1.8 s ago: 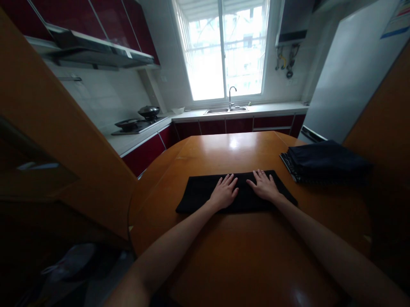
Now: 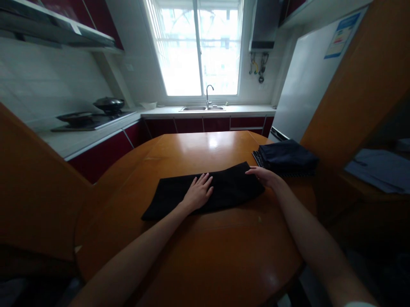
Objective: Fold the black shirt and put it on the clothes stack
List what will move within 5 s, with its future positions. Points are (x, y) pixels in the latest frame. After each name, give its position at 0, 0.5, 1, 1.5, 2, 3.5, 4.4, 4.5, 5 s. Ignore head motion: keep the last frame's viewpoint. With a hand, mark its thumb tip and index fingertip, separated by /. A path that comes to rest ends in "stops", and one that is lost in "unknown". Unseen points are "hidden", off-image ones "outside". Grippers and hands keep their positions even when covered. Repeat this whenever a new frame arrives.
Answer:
black shirt: (206, 191) (208, 192) (201, 194) (192, 197) (193, 195) (180, 197) stops
left hand: (212, 188)/(213, 177) (213, 188)/(212, 176) (205, 176)/(206, 170) (199, 175)/(198, 167) (205, 182)/(206, 169) (164, 198)/(164, 183) stops
right hand: (244, 175)/(244, 172) (245, 174)/(241, 170) (224, 162)/(221, 159) (196, 187)/(194, 181) (219, 163)/(218, 166) (194, 173)/(191, 169) (199, 215)/(186, 199) (202, 215)/(188, 200) (203, 210)/(191, 198)

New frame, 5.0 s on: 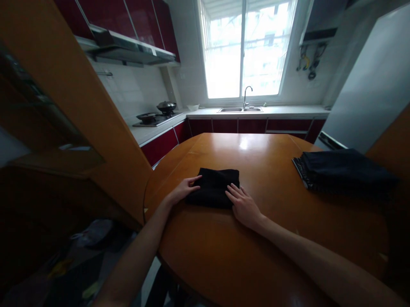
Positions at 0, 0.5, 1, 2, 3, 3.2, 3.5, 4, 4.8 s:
black shirt: (213, 188) (216, 189) (217, 191) (216, 189) (213, 188) (211, 189) (210, 189) (218, 166) (288, 175)
left hand: (203, 188)/(204, 175) (219, 177)/(220, 170) (213, 176)/(210, 169) (200, 174)/(199, 169) (225, 181)/(228, 172) (222, 177)/(220, 171) (217, 180)/(214, 173) (218, 153)/(223, 140) (261, 165)/(260, 153)
right hand: (235, 205)/(225, 192) (225, 182)/(221, 173) (236, 172)/(235, 168) (238, 172)/(237, 168) (232, 173)/(232, 177) (227, 174)/(225, 176) (224, 175)/(220, 176) (235, 164)/(226, 169) (324, 164)/(326, 166)

